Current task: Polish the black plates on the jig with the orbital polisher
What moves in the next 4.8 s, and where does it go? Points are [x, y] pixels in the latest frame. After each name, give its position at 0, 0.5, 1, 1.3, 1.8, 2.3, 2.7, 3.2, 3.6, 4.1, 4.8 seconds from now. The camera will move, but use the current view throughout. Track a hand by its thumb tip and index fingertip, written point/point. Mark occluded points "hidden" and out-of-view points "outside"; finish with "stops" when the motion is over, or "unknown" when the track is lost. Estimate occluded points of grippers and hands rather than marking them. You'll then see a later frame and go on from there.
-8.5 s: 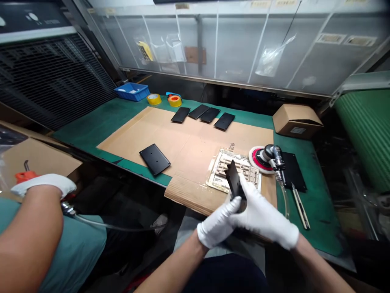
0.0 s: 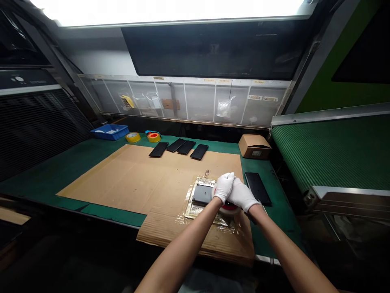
orbital polisher with red pad: [229, 203] [230, 201] [229, 195] [229, 195] [231, 196] [216, 202] [200, 199] [219, 201] [196, 204] [211, 202] [213, 205]
left hand: [232, 170]/[236, 177] [233, 170]/[237, 177] [231, 169]/[234, 175] [231, 169]/[235, 175] [233, 170]/[237, 177] [213, 172]/[218, 176] [194, 180]/[201, 183] unknown
right hand: [226, 188]/[228, 176] [226, 187]/[229, 177] [224, 187]/[226, 176] [226, 186]/[228, 176] [227, 187]/[227, 177] [211, 191]/[210, 178] [196, 200]/[194, 185] [227, 203]/[224, 191] [195, 201]/[190, 191] [220, 202]/[217, 190] unknown

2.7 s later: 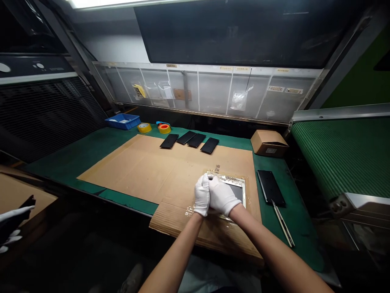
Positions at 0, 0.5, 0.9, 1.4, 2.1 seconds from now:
orbital polisher with red pad: [211, 195] [230, 198] [207, 200] [222, 200] [225, 203]
right hand: [208, 196]/[205, 181] [240, 202]/[236, 189] [206, 197]/[201, 186] [232, 200]/[229, 187] unknown

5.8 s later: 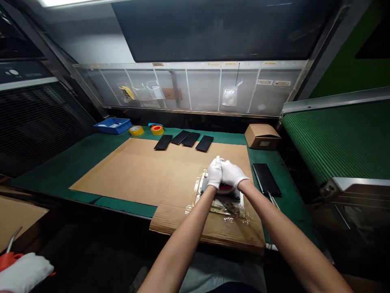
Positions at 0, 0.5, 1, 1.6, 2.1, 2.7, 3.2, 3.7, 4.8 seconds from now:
orbital polisher with red pad: [224, 184] [233, 190] [233, 193] [215, 191] [211, 184] [227, 192] [223, 196] [238, 168] [238, 170]
black rectangular plate: [208, 186] [208, 186] [208, 186] [208, 186] [208, 186] [208, 186] [208, 186] [208, 186] [209, 209]
left hand: [217, 158]/[223, 163] [227, 163]/[233, 168] [227, 164]/[233, 169] [206, 180]/[211, 181] [201, 160]/[207, 164] [226, 180]/[233, 180] [222, 182]/[229, 181] [197, 202]/[197, 196] [203, 205]/[212, 199]
right hand: [218, 176]/[217, 167] [227, 179]/[226, 169] [228, 185]/[227, 173] [209, 191]/[204, 187] [204, 175]/[202, 166] [231, 191]/[226, 184] [226, 193]/[220, 187] [235, 163]/[241, 153] unknown

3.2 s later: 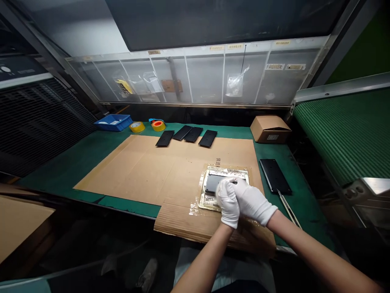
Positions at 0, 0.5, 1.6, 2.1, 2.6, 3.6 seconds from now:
orbital polisher with red pad: [228, 194] [244, 164] [247, 167] stops
black rectangular plate: [214, 184] [214, 184] [215, 213] [190, 204] [143, 182] [152, 185]
black rectangular plate: [275, 176] [275, 176] [275, 176] [275, 176] [258, 149] [216, 244]
slim metal utility knife: [289, 210] [289, 210] [289, 210] [289, 210] [289, 210] [303, 221]
left hand: [228, 181]/[235, 178] [201, 201]/[201, 195] [207, 208]/[218, 201] [182, 198]/[190, 197] [149, 181]/[131, 177] [208, 237]/[227, 236]
right hand: [231, 191]/[226, 185] [241, 159]/[247, 148] unknown

